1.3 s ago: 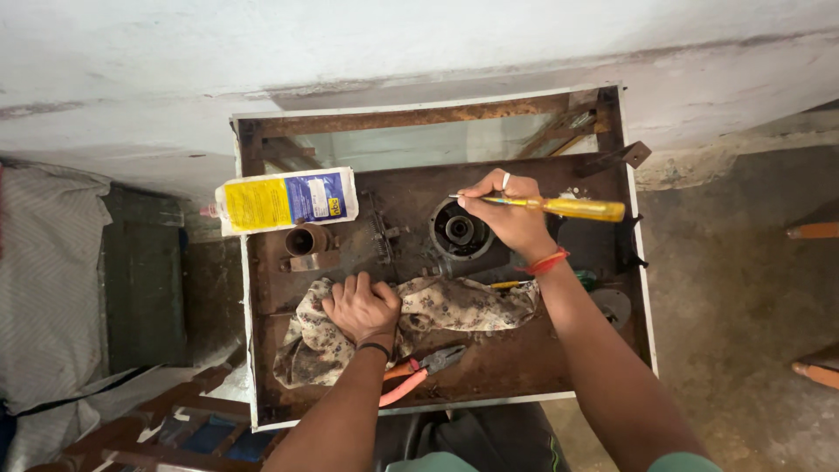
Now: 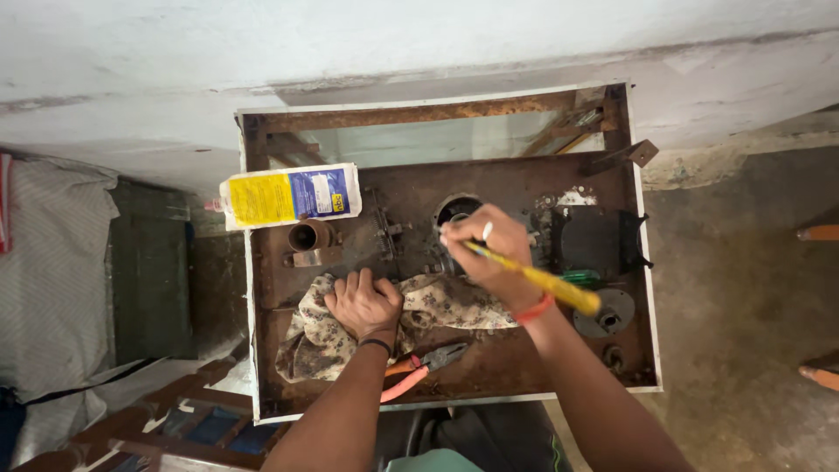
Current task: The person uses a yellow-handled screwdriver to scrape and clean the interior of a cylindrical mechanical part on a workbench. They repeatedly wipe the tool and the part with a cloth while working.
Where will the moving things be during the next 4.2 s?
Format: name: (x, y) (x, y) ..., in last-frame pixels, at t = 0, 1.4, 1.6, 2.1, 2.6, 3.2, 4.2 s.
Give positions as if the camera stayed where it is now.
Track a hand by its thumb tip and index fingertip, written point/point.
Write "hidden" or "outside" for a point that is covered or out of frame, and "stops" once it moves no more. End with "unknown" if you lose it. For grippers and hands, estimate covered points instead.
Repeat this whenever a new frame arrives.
yellow-handled screwdriver: (527, 273) (512, 306) (517, 287) stops
stained floral cloth: (400, 309) (407, 303) (406, 314) (412, 305) (405, 285) (390, 279) (387, 311)
left hand: (374, 280)/(373, 285) (375, 275)/(373, 280) (387, 281)/(379, 284) (341, 305)/(346, 307) (363, 287)/(356, 288) stops
right hand: (443, 239)/(452, 240) (508, 316)/(516, 306) (525, 320)/(525, 309) (524, 252)/(529, 239) (494, 215)/(495, 210) (438, 196)/(433, 190) (453, 336)/(448, 331)

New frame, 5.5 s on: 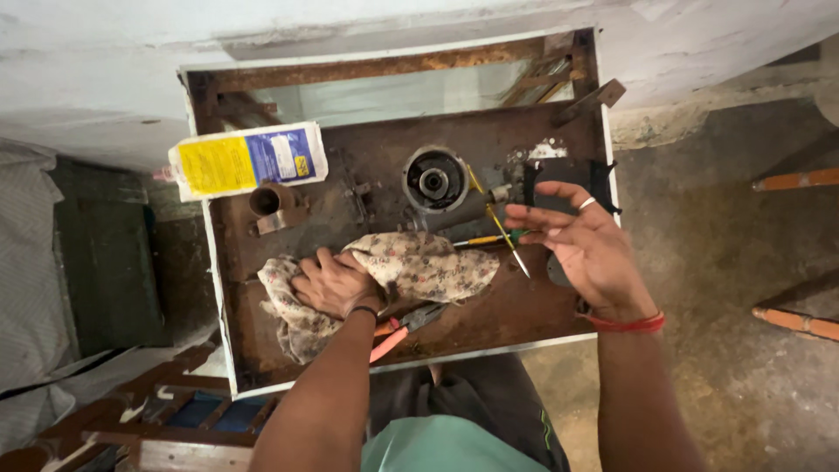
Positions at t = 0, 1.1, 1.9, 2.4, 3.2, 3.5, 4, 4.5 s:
stained floral cloth: (378, 275) (366, 278) (347, 300) (347, 300) (358, 296) (362, 299) (345, 297) (360, 295)
left hand: (340, 255)/(331, 257) (348, 254)/(331, 255) (420, 284)/(421, 276) (391, 240)/(401, 239) (355, 228)/(368, 210) (308, 296)/(293, 279) (362, 285)/(354, 259) (328, 224)/(348, 250)
right hand: (554, 233)/(544, 193) (450, 276)/(445, 246) (429, 300)/(445, 233) (416, 282)/(437, 217) (438, 288)/(443, 269) (433, 272)/(433, 251) (367, 261)/(355, 260) (370, 287)/(335, 268)

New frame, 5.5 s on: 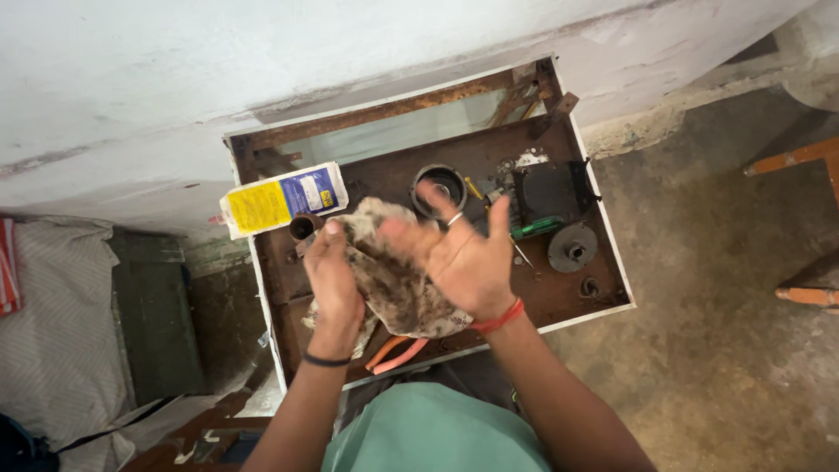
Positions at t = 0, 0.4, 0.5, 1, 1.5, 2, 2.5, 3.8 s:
yellow-handled screwdriver: (490, 210) (490, 210) (490, 210) (490, 210) (498, 212) (558, 153) (514, 128) (489, 224)
stained floral cloth: (387, 275) (379, 275) (374, 273) (370, 302) (371, 301) (368, 300) (361, 301) (359, 300)
left hand: (339, 227)/(364, 232) (433, 282)/(437, 260) (422, 271)/(423, 250) (279, 286)/(267, 280) (359, 270)/(351, 278) (359, 266)/(348, 277) (356, 264)/(348, 273) (353, 263)/(345, 271)
right hand: (506, 200)/(421, 185) (499, 192)/(442, 169) (493, 190)/(433, 172) (504, 239)/(515, 219) (515, 251)/(525, 244) (532, 212)/(531, 212) (476, 178)/(482, 172) (460, 213)/(468, 218)

